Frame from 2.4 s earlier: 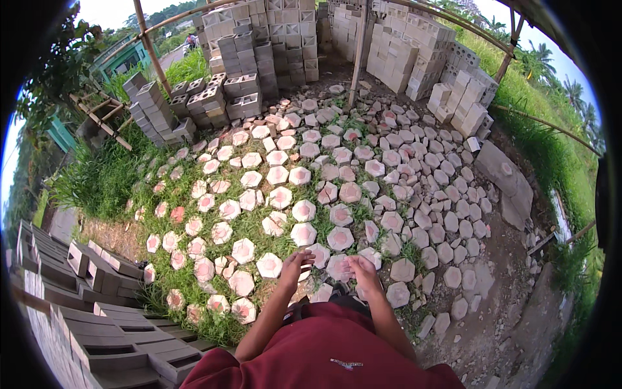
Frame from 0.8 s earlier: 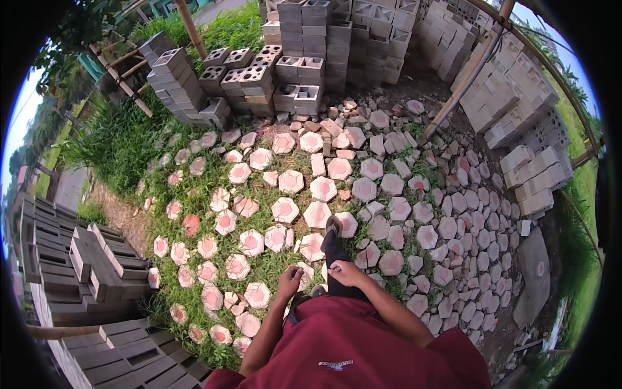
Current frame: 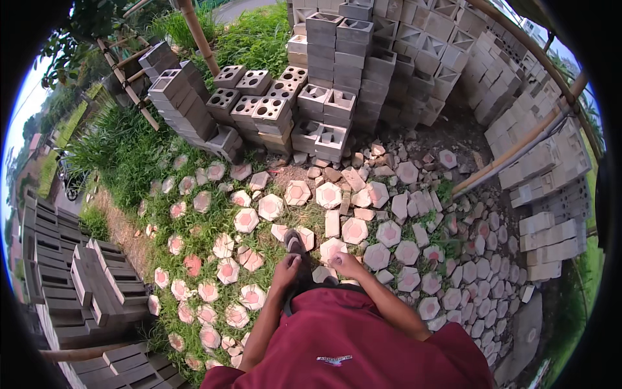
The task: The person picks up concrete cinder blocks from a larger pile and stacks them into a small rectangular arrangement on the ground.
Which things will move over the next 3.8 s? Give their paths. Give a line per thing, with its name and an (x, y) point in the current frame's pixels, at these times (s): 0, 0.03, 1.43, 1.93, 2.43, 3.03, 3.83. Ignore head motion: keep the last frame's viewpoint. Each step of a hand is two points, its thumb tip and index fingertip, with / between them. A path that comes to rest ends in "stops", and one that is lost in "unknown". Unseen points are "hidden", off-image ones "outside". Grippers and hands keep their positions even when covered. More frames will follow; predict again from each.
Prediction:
gray square concrete vent block: (331, 139) (331, 139) (331, 139) (329, 140) (336, 136) (361, 110) (347, 172)
left hand: (298, 258)/(299, 258) (298, 252)/(298, 253) (319, 151)/(315, 158) (321, 149)/(320, 153) (318, 142)/(318, 146) (345, 105)/(357, 113) (363, 146)/(363, 164)
right hand: (327, 263)/(330, 261) (328, 257)/(331, 255) (343, 144)/(351, 144) (338, 147)/(347, 143) (346, 147)/(352, 147) (377, 126)/(389, 127) (353, 209)/(345, 199)

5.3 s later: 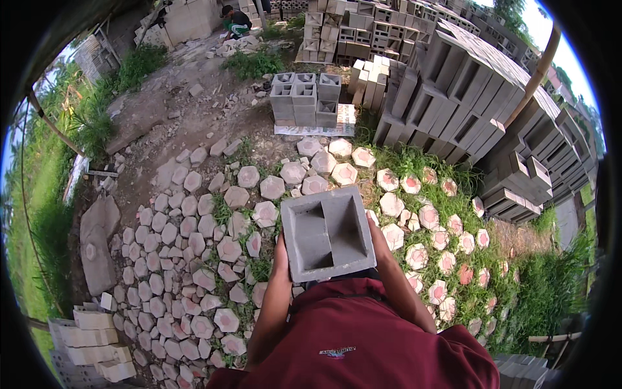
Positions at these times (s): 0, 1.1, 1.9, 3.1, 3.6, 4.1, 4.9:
gray square concrete vent block: (328, 233) (241, 85) (251, 54) (277, 70) stops
left hand: (281, 226)/(299, 223) (220, 102)/(231, 102) (240, 66)/(247, 67) (267, 80)/(271, 83) stops
right hand: (369, 214)/(351, 217) (268, 77)/(264, 88) (273, 50)/(272, 59) (293, 68)/(294, 77) stops

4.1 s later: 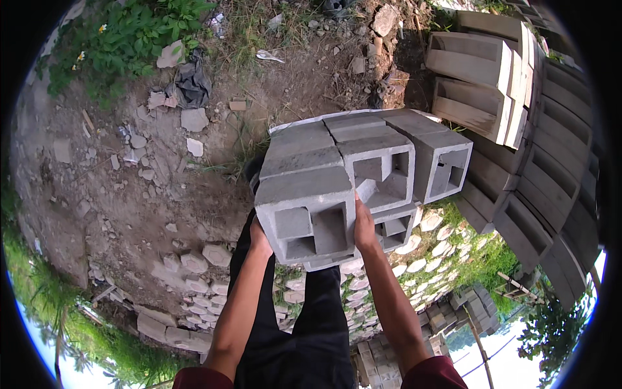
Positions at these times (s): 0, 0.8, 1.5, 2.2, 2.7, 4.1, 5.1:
gray square concrete vent block: (309, 222) (308, 221) (308, 219) (309, 219) (311, 217) (322, 242) (322, 242)
right hand: (359, 198)/(350, 186) (360, 197)/(353, 185) (365, 192)/(352, 185) (367, 200)/(352, 184) (363, 197)/(351, 184) (352, 369)/(352, 358) (337, 388)/(337, 382)

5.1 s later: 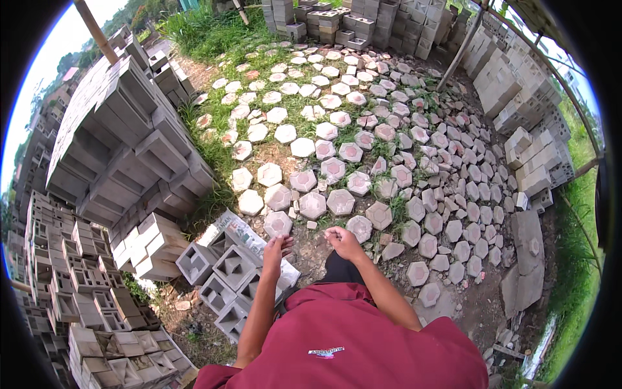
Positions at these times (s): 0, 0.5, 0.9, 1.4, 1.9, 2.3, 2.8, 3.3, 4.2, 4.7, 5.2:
left hand: (280, 236)/(288, 236) (337, 194)/(341, 198) (355, 162)/(353, 165) (351, 89)/(350, 95) (352, 66)/(353, 72) (360, 44)/(362, 47) (363, 25)/(364, 28) (358, 19)/(360, 22) (355, 15)/(357, 17) (352, 18)/(353, 21) (356, 22)/(356, 28)
right hand: (327, 235)/(328, 233) (366, 198)/(367, 199) (379, 173)/(379, 176) (376, 101)/(377, 105) (368, 69)/(369, 73) (380, 48)/(381, 51) (378, 36)/(378, 39) (373, 23)/(373, 26) (372, 21)/(373, 24) (371, 26)/(373, 32) (368, 27)/(371, 29)

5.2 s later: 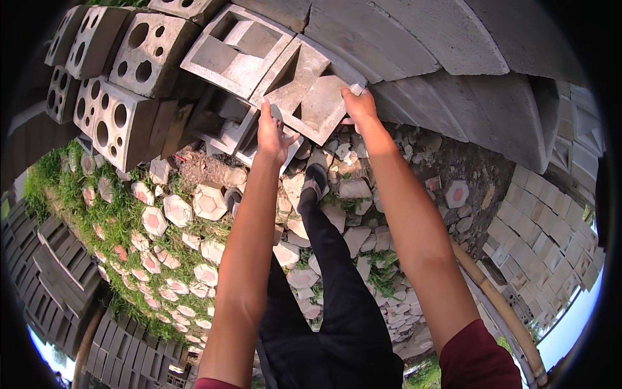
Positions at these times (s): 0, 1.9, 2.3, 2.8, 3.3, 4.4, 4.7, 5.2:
weathered square concrete vent block: (309, 89) (144, 356) outside outside outside outside outside outside
left hand: (265, 100)/(271, 107) (155, 341)/(149, 329) outside outside outside outside stops
right hand: (341, 88)/(353, 89) (121, 325)/(129, 324) (173, 372)/(182, 372) outside/(189, 388) outside outside outside outside

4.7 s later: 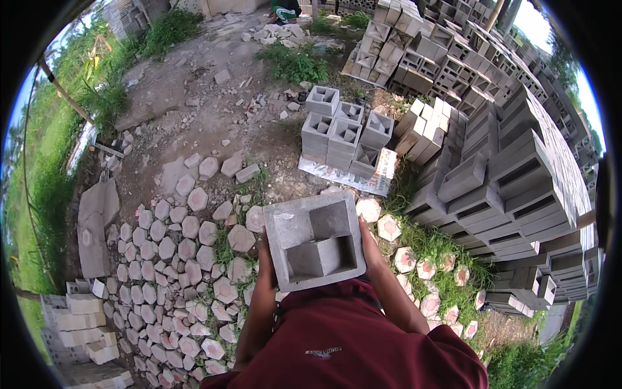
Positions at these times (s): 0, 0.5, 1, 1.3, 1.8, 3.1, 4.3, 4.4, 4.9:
weathered square concrete vent block: (314, 240) (299, 123) (295, 87) (304, 85) (317, 107) (322, 114) stops
left hand: (263, 232)/(280, 226) (266, 138)/(279, 139) (279, 96)/(288, 101) (291, 95)/(299, 100) (297, 120)/(304, 125) (298, 128)/(302, 132) (307, 106)/(310, 113) stops
right hand: (363, 219)/(345, 222) (344, 128)/(333, 141) (337, 111)/(322, 122) (334, 113)/(323, 118) (336, 132)/(334, 141) (338, 134)/(346, 146) (337, 100)/(339, 107) stops

